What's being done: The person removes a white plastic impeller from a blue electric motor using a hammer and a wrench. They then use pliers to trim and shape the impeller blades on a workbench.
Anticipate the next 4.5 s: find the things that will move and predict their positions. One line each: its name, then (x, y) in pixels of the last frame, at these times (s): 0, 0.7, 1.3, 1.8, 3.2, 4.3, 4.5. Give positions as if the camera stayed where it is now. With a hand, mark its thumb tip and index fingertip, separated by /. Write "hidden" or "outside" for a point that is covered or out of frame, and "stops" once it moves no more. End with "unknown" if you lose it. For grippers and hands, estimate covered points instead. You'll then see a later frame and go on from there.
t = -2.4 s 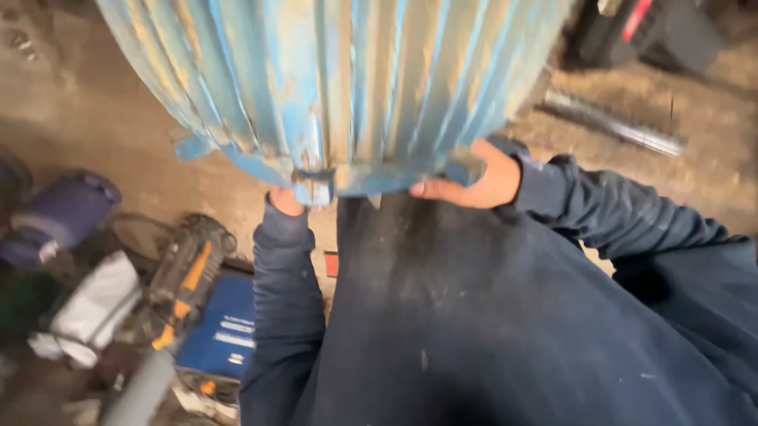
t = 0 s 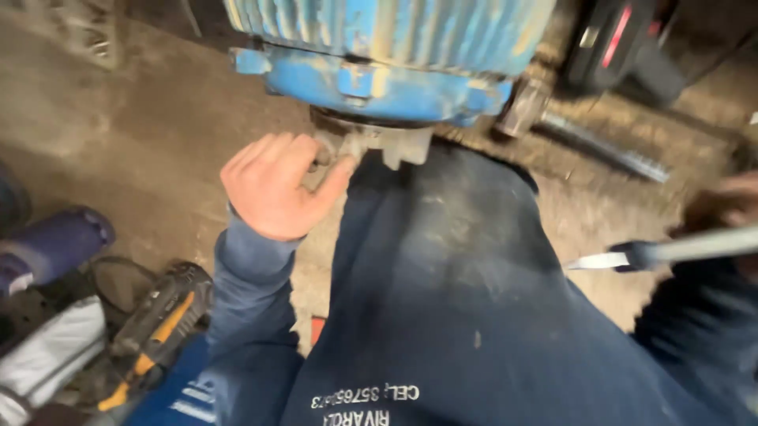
white plastic impeller: (373, 142) (354, 116) hidden hidden (356, 106) (350, 90) (357, 107)
pliers with blue and gray handles: hidden (551, 184) (486, 160) (514, 147) (400, 107) (420, 88) (642, 122)
left hand: (345, 153)/(314, 156) (336, 113)/(318, 118) (341, 130)/(316, 127) (338, 130)/(323, 120) (343, 110)/(318, 117) (338, 97)/(315, 111) (335, 109)/(313, 130)

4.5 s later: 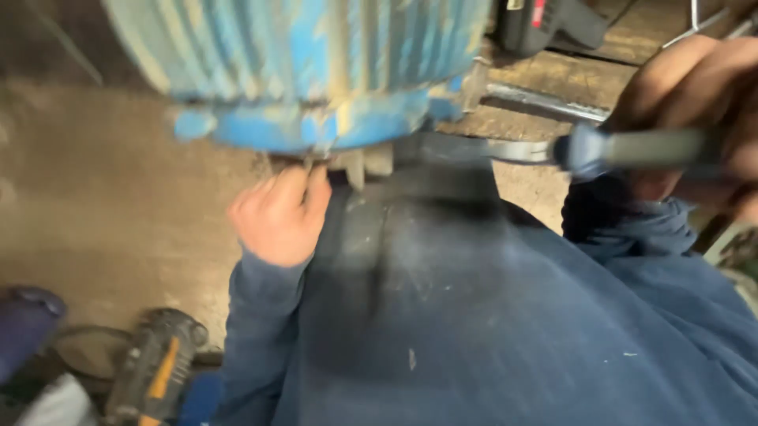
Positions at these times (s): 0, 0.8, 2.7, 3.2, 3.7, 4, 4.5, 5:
white plastic impeller: (343, 163) hidden (384, 143) (355, 178) (360, 175) (369, 175) (371, 165) (370, 174)
pliers with blue and gray handles: (610, 154) (545, 74) hidden hidden hidden hidden hidden (545, 64)
left hand: (323, 170)/(306, 194) (294, 210)/(275, 198) (366, 146)/(307, 119) (340, 176)/(306, 157) (341, 167)/(335, 157) (341, 167)/(334, 157) (339, 157)/(338, 144) (358, 169)/(345, 143)
right hand: (671, 135)/(666, 85) (530, 115)/(565, 72) unknown

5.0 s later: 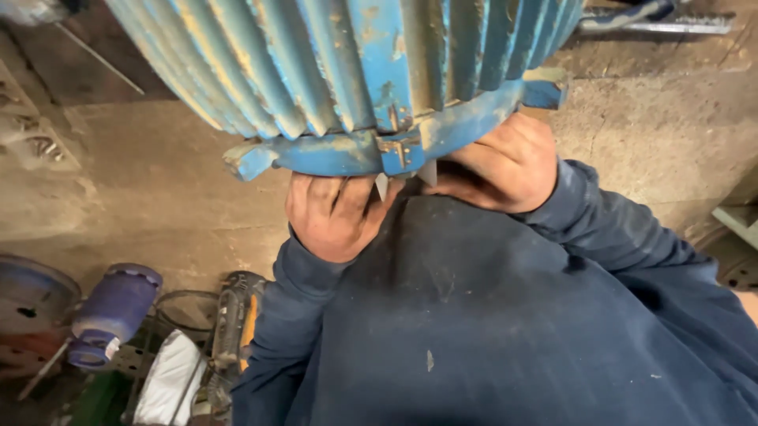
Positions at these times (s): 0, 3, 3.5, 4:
white plastic impeller: (400, 180) (408, 149) (446, 155) (424, 123)
pliers with blue and gray handles: (622, 18) hidden hidden outside
left hand: (387, 173)/(368, 150) (390, 163)/(340, 142) (412, 157)/(386, 119) (415, 117)/(377, 75)
right hand: (434, 178)/(443, 135) (426, 159)/(484, 140) unknown

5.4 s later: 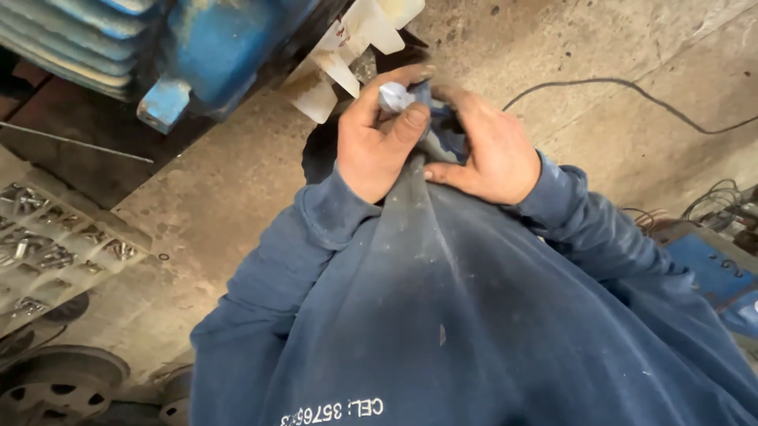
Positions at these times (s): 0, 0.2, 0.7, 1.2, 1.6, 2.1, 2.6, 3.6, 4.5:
white plastic impeller: (349, 50) (349, 50) (349, 50) (349, 50) (349, 50) (349, 50) (349, 50) (349, 50) (459, 87)
pliers with blue and gray handles: (426, 118) (413, 107) (392, 110) (355, 106) (333, 103) (330, 104) (339, 109) (348, 126) (549, 16)
left hand: (421, 113)/(421, 75) (399, 107)/(403, 66) (387, 111)/(394, 79) (334, 102)/(363, 72) (313, 100)/(341, 87) (309, 105)/(337, 73) (330, 124)/(355, 79) (301, 166)/(324, 126) (443, 106)/(411, 77)
right hand: (424, 173)/(443, 83) (424, 159)/(411, 124) (411, 176)/(395, 133) (374, 177)/(368, 156) (347, 168)/(344, 153) (343, 162)/(328, 142) (350, 173)/(335, 124) (377, 177)/(335, 145) (531, 56)/outside

